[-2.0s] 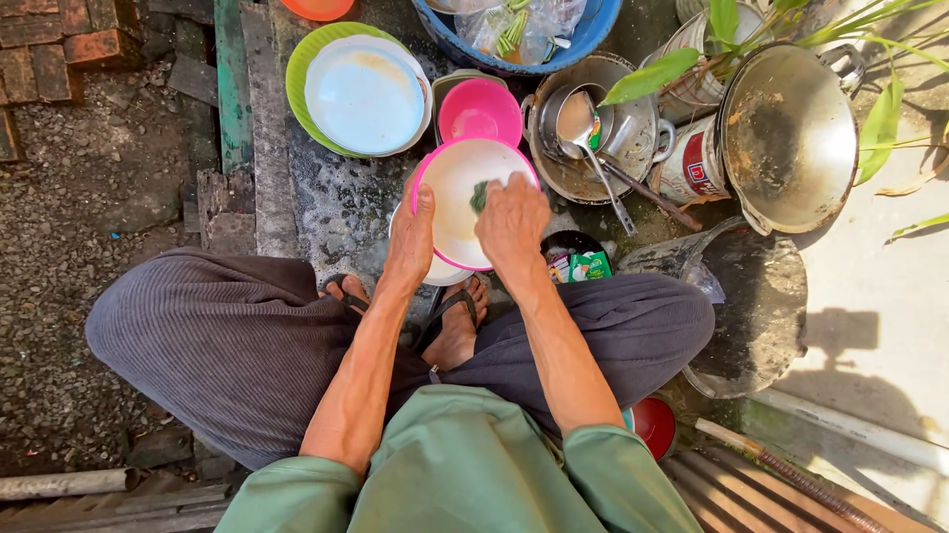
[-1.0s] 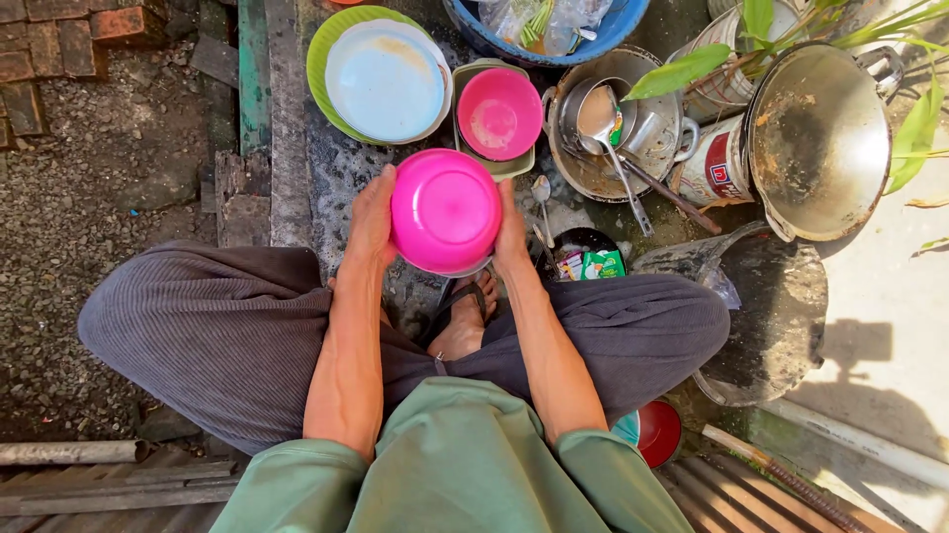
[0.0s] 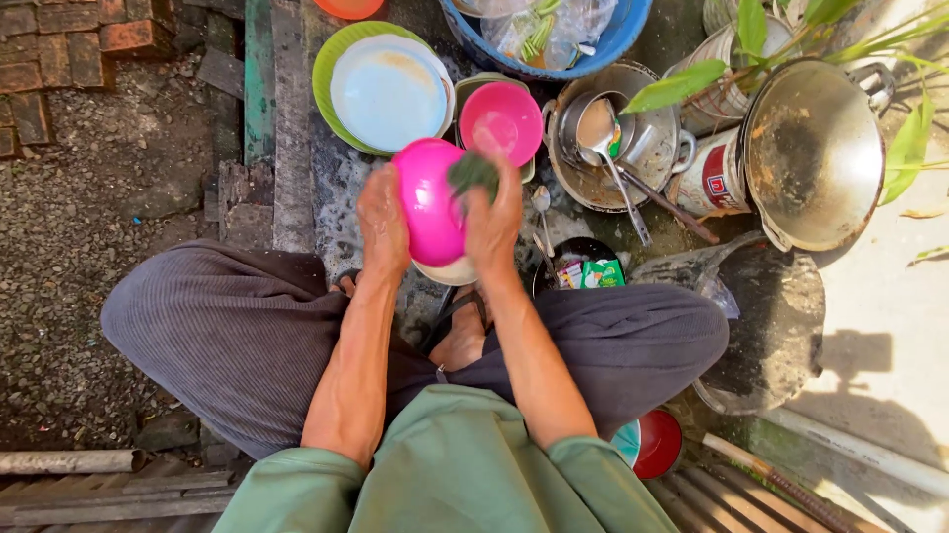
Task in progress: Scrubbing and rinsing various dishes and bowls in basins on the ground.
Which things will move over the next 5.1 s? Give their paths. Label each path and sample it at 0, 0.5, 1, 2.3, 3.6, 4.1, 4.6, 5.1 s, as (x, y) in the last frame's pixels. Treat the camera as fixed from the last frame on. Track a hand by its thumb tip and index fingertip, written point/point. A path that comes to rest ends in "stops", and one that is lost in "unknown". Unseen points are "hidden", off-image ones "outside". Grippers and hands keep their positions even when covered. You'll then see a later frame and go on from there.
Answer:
pink bowl with white interior: (434, 201) (430, 184) (437, 176) (432, 185) (457, 178) (464, 180) (454, 171) (412, 164)
green scouring pad: (472, 176) (453, 213) (511, 166) (420, 165) (476, 194) (534, 182) (467, 237) (460, 243)
left hand: (388, 169)/(409, 178) (367, 169)/(393, 160) (489, 221)/(468, 229) (392, 169)/(384, 145) (425, 179)/(416, 144) (417, 180)/(410, 157) (414, 184)/(403, 143) (342, 172)/(363, 147)
right hand: (471, 187)/(472, 166) (438, 234)/(448, 216) (472, 186)/(489, 147) (422, 202)/(422, 158) (469, 219)/(470, 200) (509, 176)/(515, 169) (473, 191)/(468, 186) (462, 247)/(464, 232)

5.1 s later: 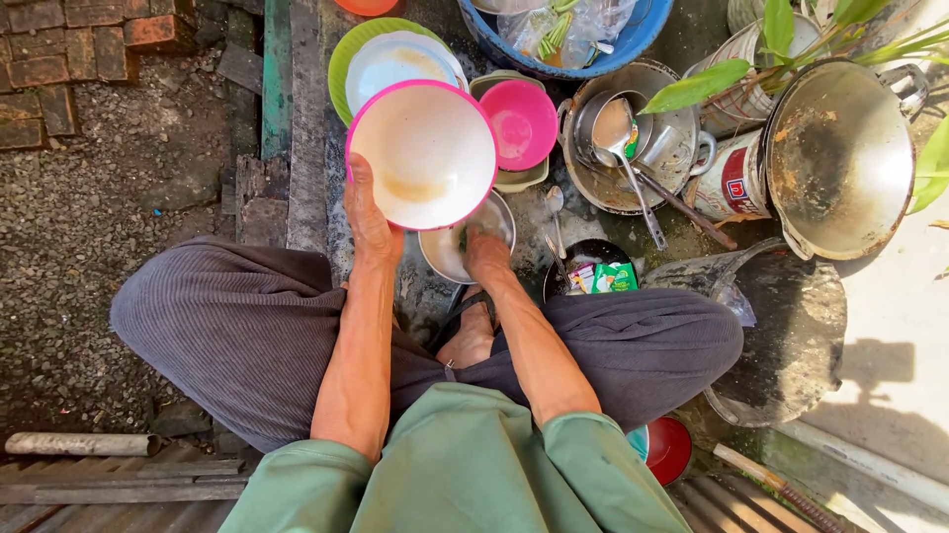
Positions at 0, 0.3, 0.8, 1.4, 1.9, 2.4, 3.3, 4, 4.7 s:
pink bowl with white interior: (421, 154) (423, 153) (480, 197) (482, 201) (479, 198) (479, 171) (467, 167) (463, 158) (420, 146)
green scouring pad: (467, 237) (509, 204) (424, 211) (430, 223) (466, 201) (455, 251) (528, 169) (506, 195) (488, 216)
left hand: (350, 160)/(372, 135) (338, 161)/(375, 134) (406, 160)/(439, 164) (410, 160)/(450, 171) (435, 168)/(440, 158) (454, 195)/(485, 163) (421, 157)/(414, 122) (428, 164)/(422, 124) (375, 148)/(356, 117)
right hand: (469, 240)/(471, 225) (504, 212)/(501, 190) (431, 222)/(421, 204) (441, 247)/(429, 232) (483, 197)/(479, 180) (444, 250)/(457, 243) (512, 168)/(511, 165) (440, 232)/(440, 221) (484, 212)/(484, 200)

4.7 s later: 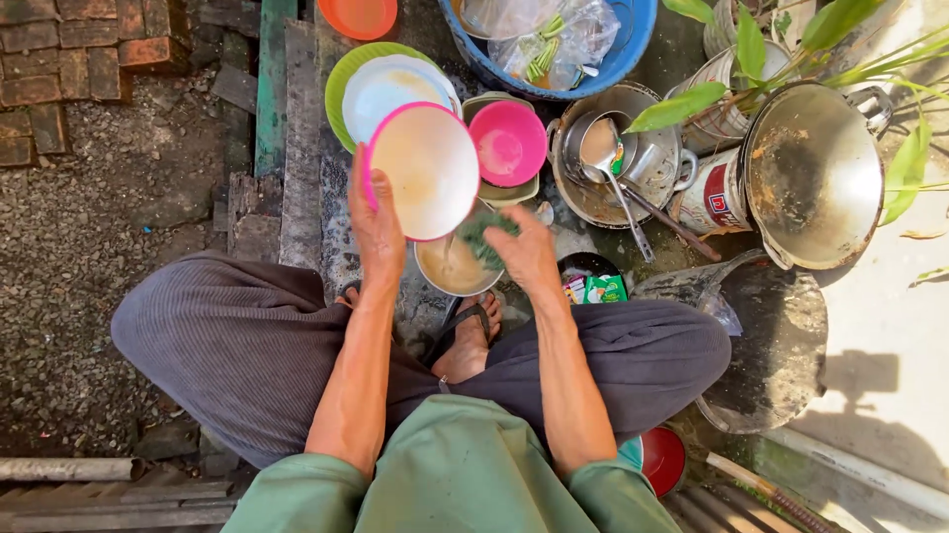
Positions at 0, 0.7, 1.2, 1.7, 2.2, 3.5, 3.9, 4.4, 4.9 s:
pink bowl with white interior: (421, 170) (472, 225) (464, 238) (434, 184) (505, 184) (511, 140) stops
green scouring pad: (486, 235) (491, 207) (495, 186) (474, 241) hidden (475, 262) stops
green dish soap pouch: (603, 290) (603, 290) (603, 290) (603, 290) (603, 290) (624, 308) (645, 286) (697, 231) (504, 241)
left hand: (379, 173)/(359, 143) (428, 188)/(420, 178) (442, 197)/(439, 230) (371, 170)/(393, 158) (525, 260)/(528, 229) (465, 218)/(467, 200) (469, 219)/(472, 207) (513, 257)/(503, 206) (487, 230)/(495, 220)
right hand: (483, 231)/(482, 220) (485, 226)/(480, 215) (496, 193)/(496, 190) (471, 255)/(482, 247) (546, 207)/(549, 180) (624, 338)/(629, 344) (646, 328)/(642, 331) (754, 265)/(758, 259) (531, 256)/(549, 230)

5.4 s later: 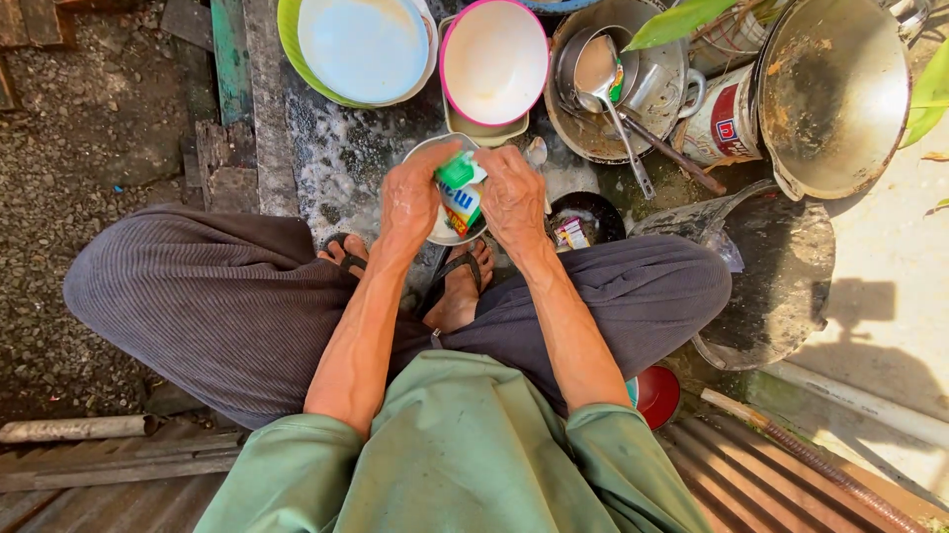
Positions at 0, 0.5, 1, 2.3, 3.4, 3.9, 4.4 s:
green dish soap pouch: (460, 192) (456, 180) (444, 169) (478, 203) (478, 203) (478, 203) (471, 215)
teal and white patterned basin: (630, 392) (630, 392) (630, 392) (630, 392) (621, 419) (769, 434) (683, 246)
left hand: (432, 175)/(456, 145) (412, 185)/(397, 149) (405, 207)/(392, 166) (417, 191)/(388, 152) (412, 200)/(388, 167) (422, 187)/(402, 164) (452, 193)/(461, 209)
right hand: (486, 173)/(476, 154) (461, 197)/(454, 164) (434, 180)/(454, 166) (721, 347)/(729, 349) (625, 460)/(628, 460) (804, 469)/(808, 453) (750, 262)/(747, 231)

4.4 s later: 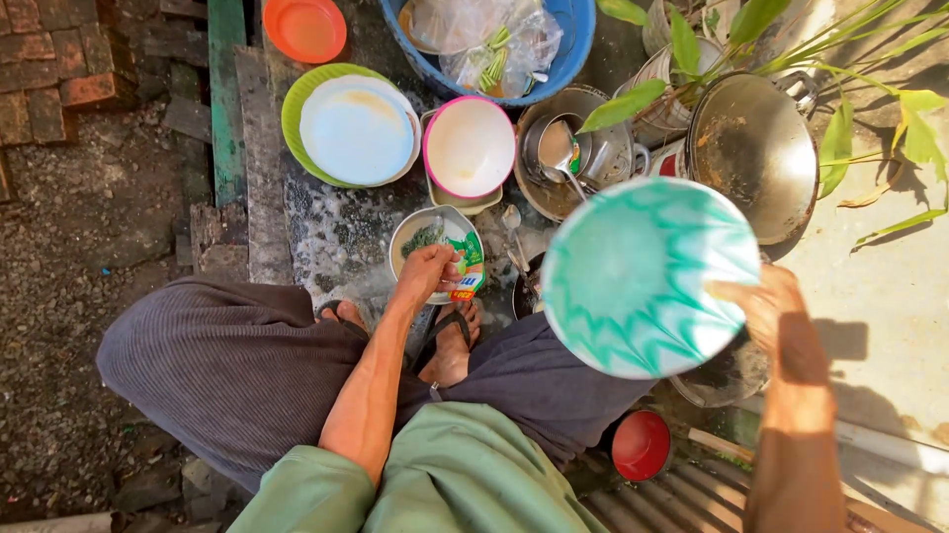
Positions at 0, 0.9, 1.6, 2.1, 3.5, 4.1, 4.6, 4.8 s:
teal and white patterned basin: (649, 277) (541, 214) (808, 254) (693, 478) (629, 440) stops
black bowl with red interior: (639, 444) (639, 444) (639, 444) hidden (678, 453) (718, 381) (712, 293) (689, 249)
left hand: (447, 246)/(455, 260) (430, 246)/(434, 243) (406, 226)/(408, 220) (415, 226)/(415, 220) (415, 228)/(416, 220) (478, 246)/(482, 234) (463, 238)/(467, 230) (460, 235)/(465, 227)
right hand: (707, 289)/(702, 265) (615, 221)/(618, 225) (833, 303)/(841, 285) (711, 511)/(710, 501) (679, 487)/(675, 484) (731, 413)/(729, 403) (712, 325)/(712, 315) (698, 285)/(698, 271)

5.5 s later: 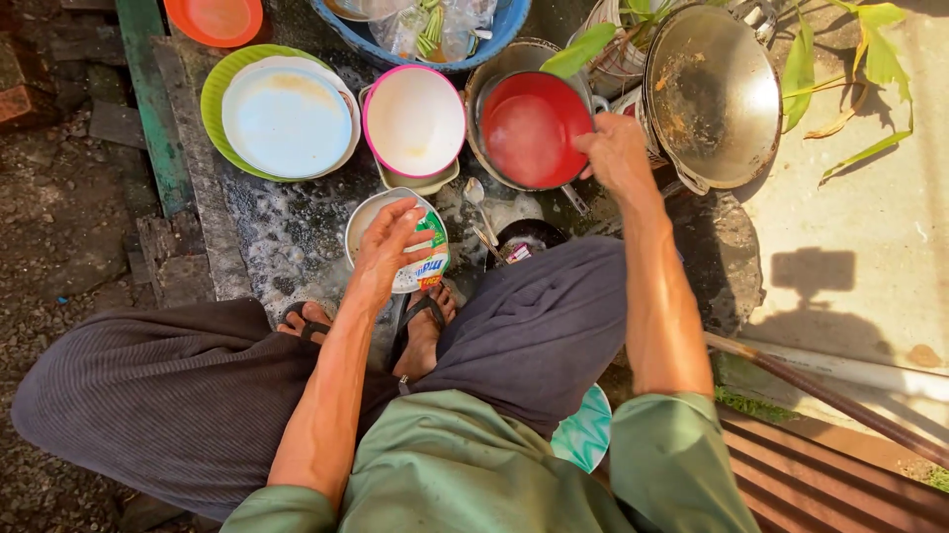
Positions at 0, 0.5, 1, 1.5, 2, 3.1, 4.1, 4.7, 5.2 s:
green scouring pad: (384, 237) (384, 237) (384, 237) (397, 235) (414, 232) (371, 230) hidden hidden (380, 183)
black bowl with red interior: (535, 130) (449, 193) (517, 210) (385, 189) (323, 196) (375, 202) (382, 226) (345, 217) (340, 218)
left hand: (408, 214)/(413, 203) (435, 222)/(400, 184) (518, 249)/(499, 173) (388, 222)/(324, 171) (297, 213)/(250, 190) (326, 204)/(320, 189) (335, 213)/(343, 214) (269, 199)/(286, 213) (283, 202)/(307, 218)
right hand: (578, 139)/(577, 141) (487, 198)/(480, 200) (529, 202)/(509, 197) (440, 205)/(431, 223) (413, 235)/(406, 210) (384, 217)/(359, 197) (360, 243)/(358, 214) (396, 238)/(396, 212) (360, 195)/(364, 182)

